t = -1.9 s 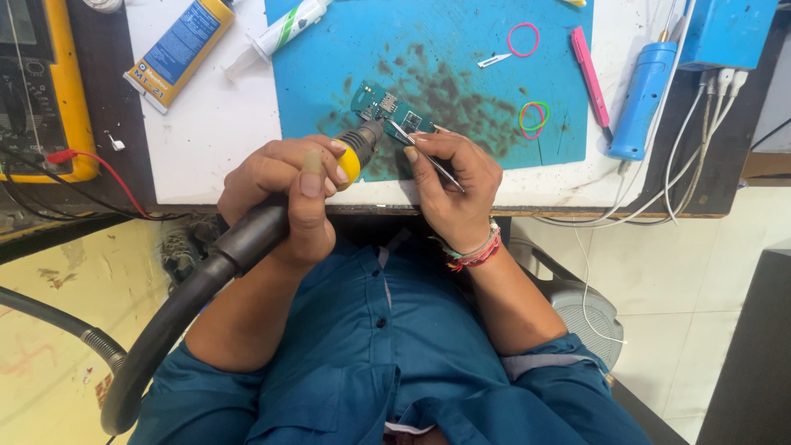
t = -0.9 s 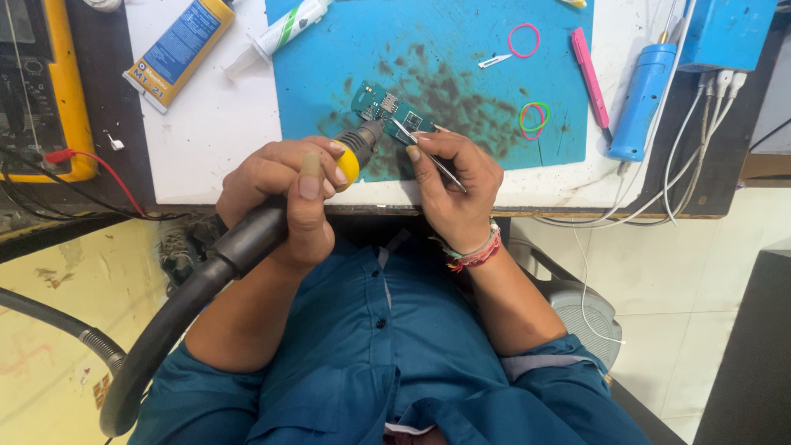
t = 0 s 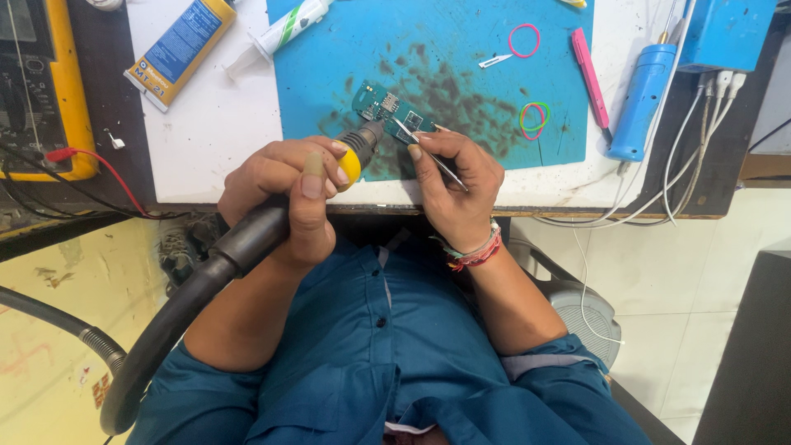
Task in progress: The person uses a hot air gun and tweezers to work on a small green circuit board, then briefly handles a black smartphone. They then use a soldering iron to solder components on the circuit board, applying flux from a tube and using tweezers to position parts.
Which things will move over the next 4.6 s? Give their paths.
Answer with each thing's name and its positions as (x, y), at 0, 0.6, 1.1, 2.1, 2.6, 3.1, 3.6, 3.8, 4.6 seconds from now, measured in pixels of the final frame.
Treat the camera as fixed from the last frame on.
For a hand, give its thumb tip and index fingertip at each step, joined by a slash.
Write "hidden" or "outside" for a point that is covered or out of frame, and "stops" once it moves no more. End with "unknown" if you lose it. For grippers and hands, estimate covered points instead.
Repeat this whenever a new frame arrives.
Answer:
black and yellow hot air gun: (305, 190) (306, 190) (306, 190) (283, 214) hidden hidden hidden hidden hidden
silver metal tweezers: (431, 155) (431, 155) (431, 155) (437, 152) (437, 154) (434, 157) (434, 156) (447, 155) (462, 144)
left hand: (313, 171)/(308, 186) (312, 171)/(309, 185) (313, 172)/(308, 186) (283, 196)/(279, 205) outside/(18, 157) outside outside (54, 193)/(80, 188) (369, 152)/(361, 88)
right hand: (415, 147)/(424, 141) (413, 147)/(423, 141) (415, 146)/(425, 140) (421, 147)/(432, 138) (422, 151)/(434, 139) (419, 150)/(431, 139) (419, 151)/(431, 139) (434, 147)/(439, 126) (449, 139)/(454, 110)

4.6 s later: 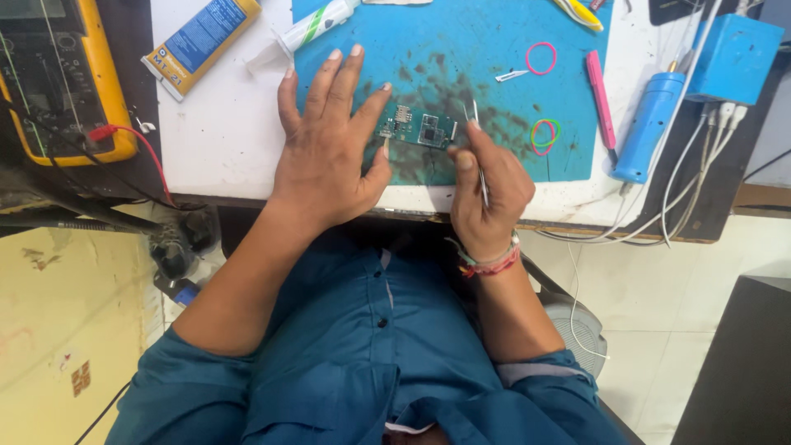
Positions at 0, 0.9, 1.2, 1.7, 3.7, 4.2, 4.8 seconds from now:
silver metal tweezers: (478, 155) (438, 120) (435, 119) (490, 49) (526, 128) stops
small green circuit board: (414, 126) (412, 116) (411, 116) (405, 119) (413, 145) stops
black smartphone screen: hidden hidden hidden hidden outside (657, 14) (431, 194)
left hand: (384, 156)/(380, 92) (387, 152)/(386, 98) (387, 153)/(386, 101) (374, 143)/(386, 98) (419, 176)/(416, 156) (418, 183)/(417, 161) (423, 201)/(453, 197)
right hand: (464, 149)/(471, 121) (446, 166)/(455, 141) (447, 165)/(453, 149) (462, 153)/(508, 117) outside (670, 12)/outside (429, 183)/(467, 117)

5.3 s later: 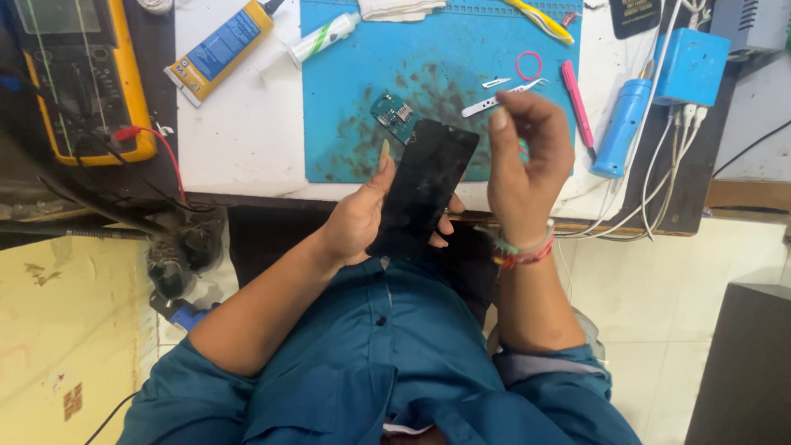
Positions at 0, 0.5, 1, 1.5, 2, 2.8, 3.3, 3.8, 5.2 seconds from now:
black smartphone screen: (423, 189) (426, 191) (425, 197) (425, 199) (370, 143) (418, 240) (419, 237) (418, 237) (430, 223)
left hand: (383, 154)/(451, 175) (389, 164)/(451, 172) (391, 167)/(452, 177) (391, 168)/(453, 178) (311, 149)/(399, 108) (412, 182)/(466, 216) (413, 194)/(462, 224) (409, 190)/(465, 208) (469, 272)/(432, 174)
right hand: (497, 117)/(509, 99) (473, 152)/(484, 144) (476, 163)/(486, 151) (477, 162)/(481, 152) (416, 198)/(420, 176) (448, 201)/(464, 185) (457, 201)/(472, 194) (467, 200)/(480, 189) (497, 219)/(468, 192)

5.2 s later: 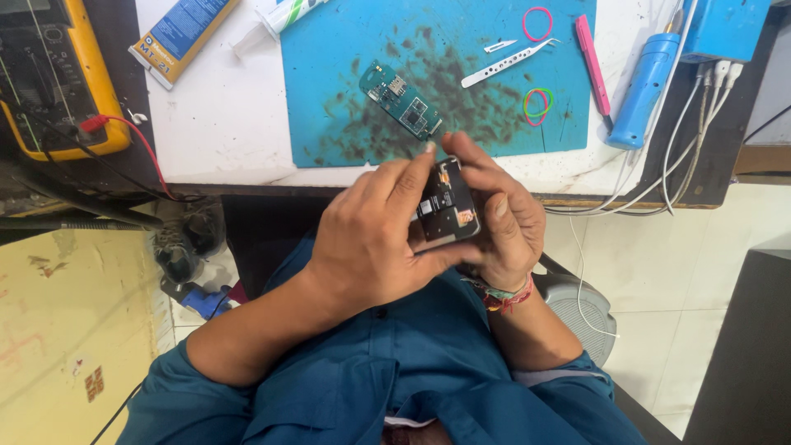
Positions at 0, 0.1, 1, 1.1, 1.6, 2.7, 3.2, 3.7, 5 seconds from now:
black smartphone screen: (426, 208) (423, 204) (386, 171) (383, 167) (402, 155) (354, 120) hidden hidden hidden
left hand: (469, 262)/(427, 153) (445, 224)/(442, 155) (317, 127)/(394, 100) (326, 126)/(391, 101) (399, 156)/(420, 151) (352, 121)/(371, 87) unknown
right hand: (500, 202)/(468, 172) (498, 202)/(480, 152) (455, 201)/(409, 188) (428, 214)/(406, 193) (428, 200)/(414, 182) (407, 189)/(425, 132) (445, 148)/(472, 115) (442, 145)/(468, 115) (440, 131)/(463, 107)

